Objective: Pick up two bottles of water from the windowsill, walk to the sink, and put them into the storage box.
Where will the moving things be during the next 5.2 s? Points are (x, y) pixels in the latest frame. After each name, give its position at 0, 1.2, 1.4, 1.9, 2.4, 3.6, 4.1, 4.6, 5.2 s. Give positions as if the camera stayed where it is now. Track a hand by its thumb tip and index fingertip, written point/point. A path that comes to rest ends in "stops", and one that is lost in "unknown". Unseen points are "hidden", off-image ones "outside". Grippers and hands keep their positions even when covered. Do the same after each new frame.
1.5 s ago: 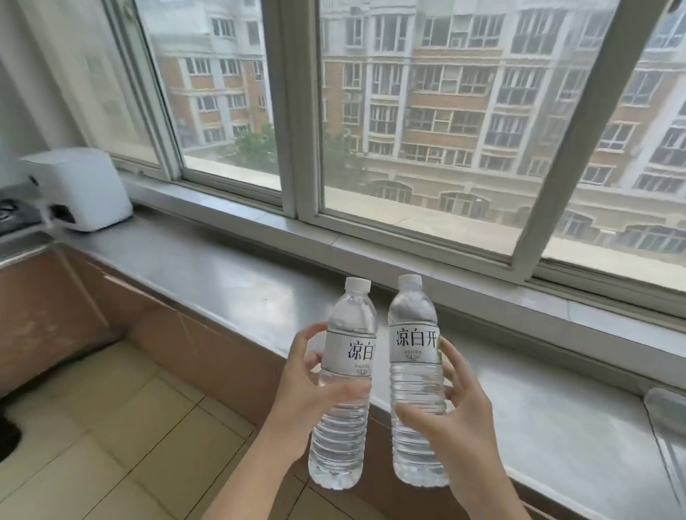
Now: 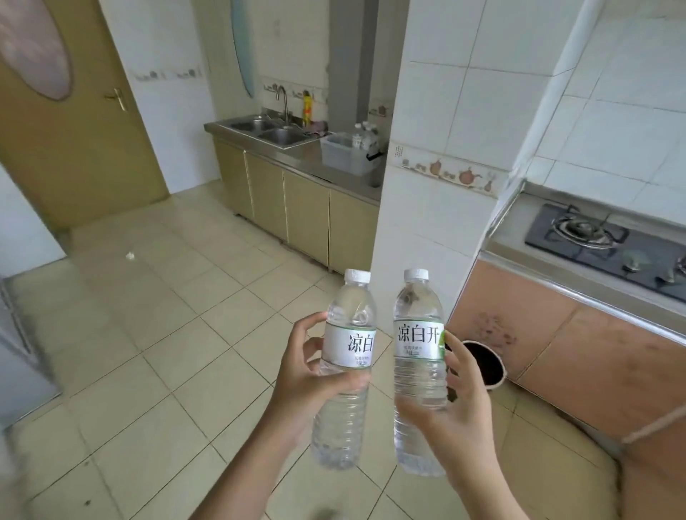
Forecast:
clear water bottle with white cap: (346, 370) (310, 149) (304, 140) (312, 120) (343, 111) (354, 133) stops
clear water bottle with white cap: (419, 371) (338, 152) (329, 140) (333, 122) (357, 114) (364, 137) stops
left hand: (367, 385)/(334, 315) (317, 151)/(305, 136) (310, 141)/(302, 128) (317, 122)/(313, 113) (347, 113)/(345, 104) (350, 139)/(355, 131) (348, 141)/(353, 134) (351, 144)/(359, 134) (348, 143)/(357, 130)
right hand: (394, 404)/(436, 333) (329, 165)/(344, 141) (321, 153)/(334, 130) (326, 134)/(339, 117) (351, 126)/(364, 109) (355, 144)/(369, 139) stops

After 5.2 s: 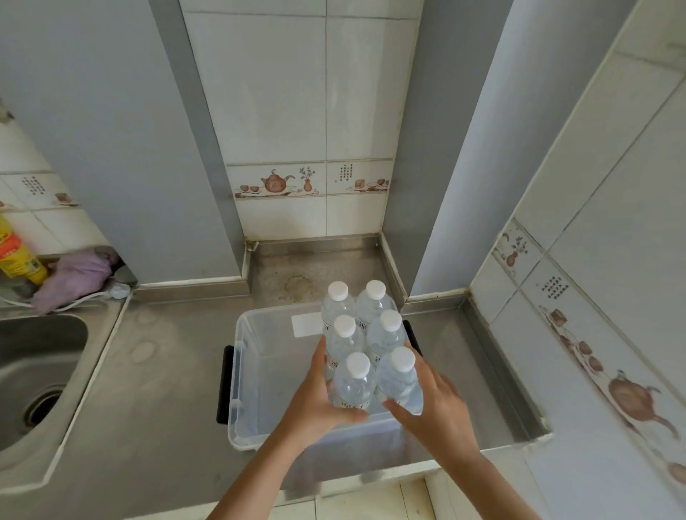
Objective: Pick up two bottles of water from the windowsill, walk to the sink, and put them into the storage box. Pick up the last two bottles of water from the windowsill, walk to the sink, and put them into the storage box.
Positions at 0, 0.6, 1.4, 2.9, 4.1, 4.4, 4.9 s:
clear water bottle with white cap: (353, 383) (368, 405) hidden hidden hidden hidden hidden
clear water bottle with white cap: (397, 377) (406, 403) hidden hidden hidden hidden hidden
left hand: (374, 422)/(335, 332) (398, 454)/(372, 383) unknown
right hand: (379, 412)/(402, 351) (531, 512)/(546, 454) unknown

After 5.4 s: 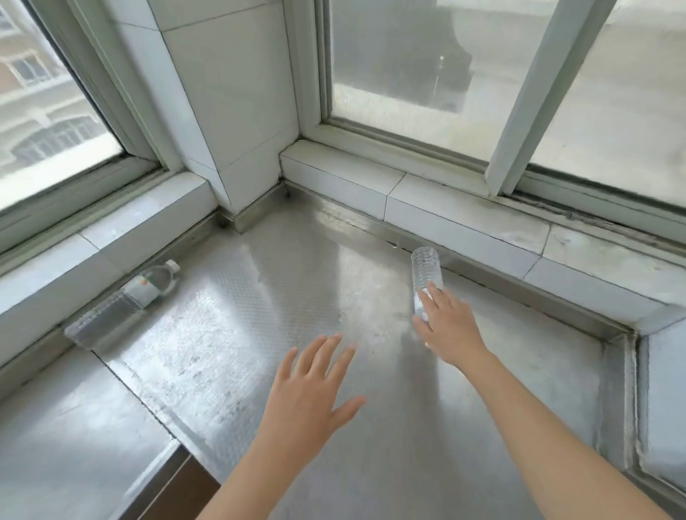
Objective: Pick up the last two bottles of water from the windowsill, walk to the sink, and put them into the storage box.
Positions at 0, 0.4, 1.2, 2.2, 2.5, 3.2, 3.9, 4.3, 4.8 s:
clear water bottle with white cap: (427, 283) (408, 294) (366, 318) (221, 325) (223, 325) (192, 328) outside hidden hidden
clear water bottle with white cap: (124, 303) (124, 303) (124, 303) (126, 301) (123, 303) (36, 302) outside hidden hidden
left hand: (357, 396)/(342, 356) (358, 375)/(341, 347) (319, 372)/(299, 355) (137, 336)/(140, 299) (127, 336)/(143, 294) (54, 339)/(5, 292) unknown
right hand: (418, 313)/(423, 293) (404, 304)/(384, 290) (366, 334)/(348, 303) (183, 325)/(203, 307) (181, 324)/(202, 306) (141, 340)/(160, 313) outside unknown

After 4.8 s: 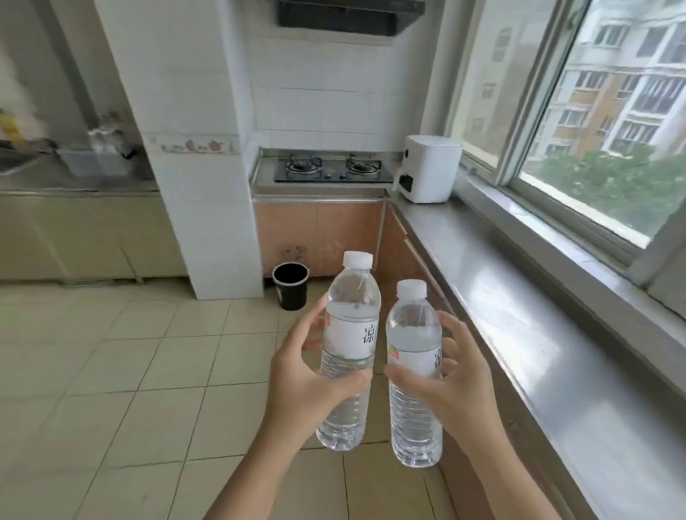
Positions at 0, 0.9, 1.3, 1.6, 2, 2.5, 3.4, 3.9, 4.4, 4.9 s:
clear water bottle with white cap: (414, 373) (241, 238) (165, 211) (134, 196) (99, 175) (76, 160) (68, 123) (77, 117) (84, 129) (86, 138)
clear water bottle with white cap: (348, 351) (189, 211) (101, 175) (71, 159) (41, 133) (21, 118) (19, 91) (54, 97) (77, 110) (85, 122)
left hand: (370, 379)/(336, 300) (214, 257)/(165, 227) (137, 221)/(93, 195) (108, 203)/(67, 178) (73, 176)/(36, 154) (51, 157)/(20, 139) (46, 119)/(28, 106) (75, 121)/(73, 108) (96, 132)/(100, 124) (102, 146)/(105, 136)
right hand: (388, 377)/(427, 321) (227, 244)/(232, 212) (151, 218)/(158, 191) (120, 200)/(129, 177) (88, 183)/(92, 160) (64, 164)/(71, 148) (59, 124)/(72, 112) (68, 117)/(85, 108) (77, 133)/(92, 122) (80, 143)/(91, 131)

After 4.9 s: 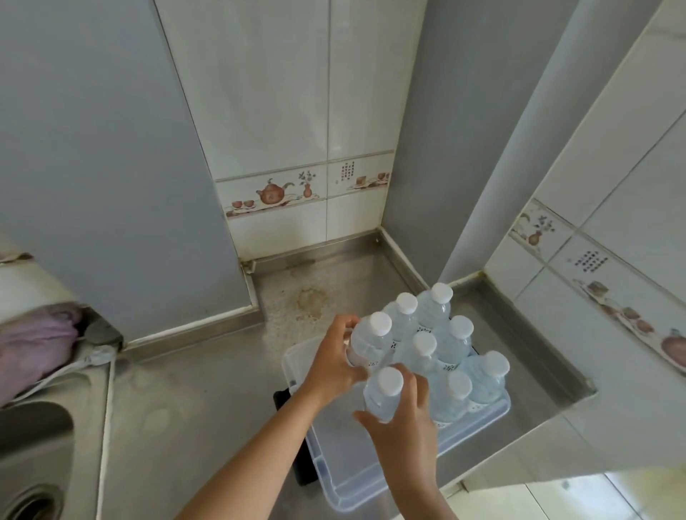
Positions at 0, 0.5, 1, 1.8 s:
clear water bottle with white cap: (384, 400) (389, 401) (399, 410) (376, 383)
clear water bottle with white cap: (368, 344) (361, 356) (388, 362) (388, 362)
left hand: (380, 369)/(364, 325) (352, 385)/(343, 319) (411, 444)/(376, 378) (394, 409)/(359, 368)
right hand: (349, 416)/(390, 365) (370, 415)/(396, 365) (421, 435)/(407, 381) (453, 446)/(428, 387)

